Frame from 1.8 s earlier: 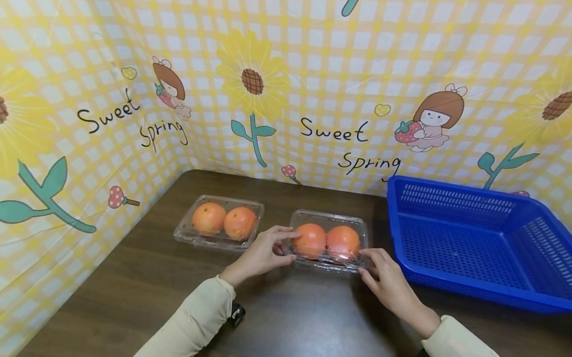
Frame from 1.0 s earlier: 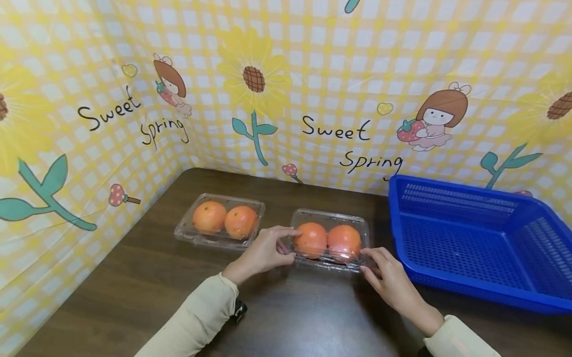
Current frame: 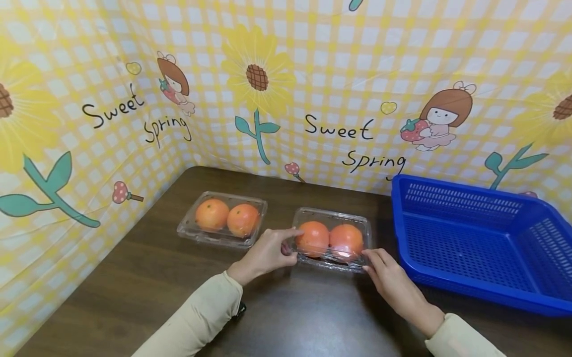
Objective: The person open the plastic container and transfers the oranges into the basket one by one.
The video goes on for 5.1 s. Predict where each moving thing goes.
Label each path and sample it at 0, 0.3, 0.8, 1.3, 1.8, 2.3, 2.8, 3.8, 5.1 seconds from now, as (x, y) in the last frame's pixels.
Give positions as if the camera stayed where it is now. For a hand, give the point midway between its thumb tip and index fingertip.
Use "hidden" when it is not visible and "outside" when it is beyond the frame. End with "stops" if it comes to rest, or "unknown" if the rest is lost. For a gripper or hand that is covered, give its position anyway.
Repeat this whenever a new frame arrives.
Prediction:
right hand: (351, 256) (352, 258) (351, 255) (354, 258) (357, 262) (356, 267) stops

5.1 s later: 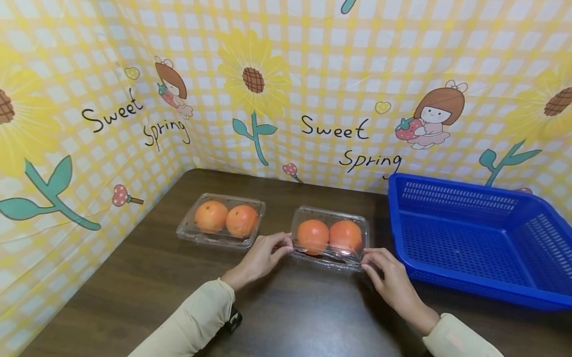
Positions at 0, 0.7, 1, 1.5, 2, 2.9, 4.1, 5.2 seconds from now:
left hand: (283, 247) (283, 250) (282, 251) (282, 251) (282, 250) (283, 233) (286, 210) (286, 190)
right hand: (353, 264) (352, 264) (353, 265) (353, 264) (355, 262) (356, 253) (364, 219) (360, 201)

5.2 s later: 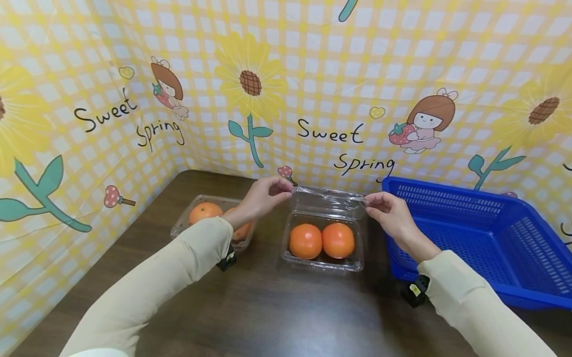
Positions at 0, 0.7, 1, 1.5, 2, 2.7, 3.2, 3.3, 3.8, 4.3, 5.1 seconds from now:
right hand: (355, 204) (356, 196) (354, 191) (353, 186) (352, 185) (349, 191) (348, 192) (349, 193) (348, 197) stops

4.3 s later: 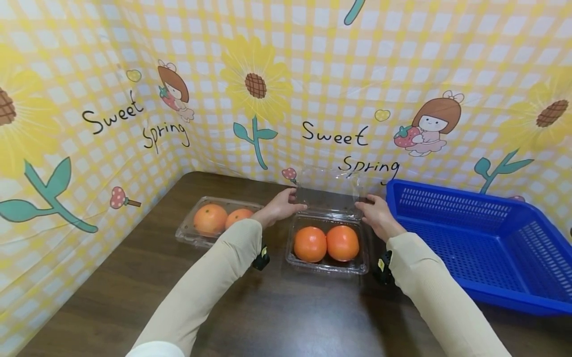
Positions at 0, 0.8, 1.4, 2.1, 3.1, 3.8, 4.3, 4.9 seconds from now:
left hand: (292, 197) (292, 198) (290, 202) (284, 213) (285, 235) stops
right hand: (354, 199) (357, 200) (353, 204) (353, 216) (351, 217) (350, 212) (342, 211) (331, 223)

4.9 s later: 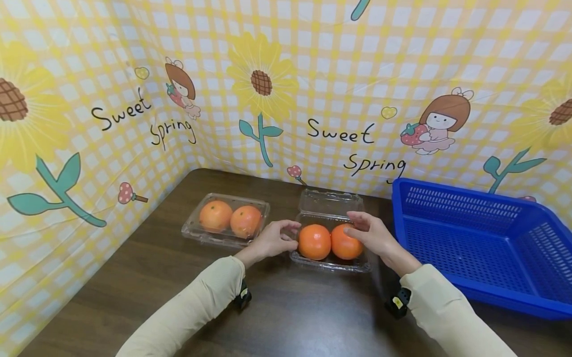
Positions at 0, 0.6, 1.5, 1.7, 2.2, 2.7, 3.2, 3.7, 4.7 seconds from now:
orange: (347, 242) (347, 242) (346, 243) (346, 242) (346, 242) (345, 243) (345, 241) (345, 239) (351, 230)
right hand: (335, 221) (332, 227) (330, 232) (330, 232) (331, 234) (331, 235) (330, 234) (330, 233) (335, 223)

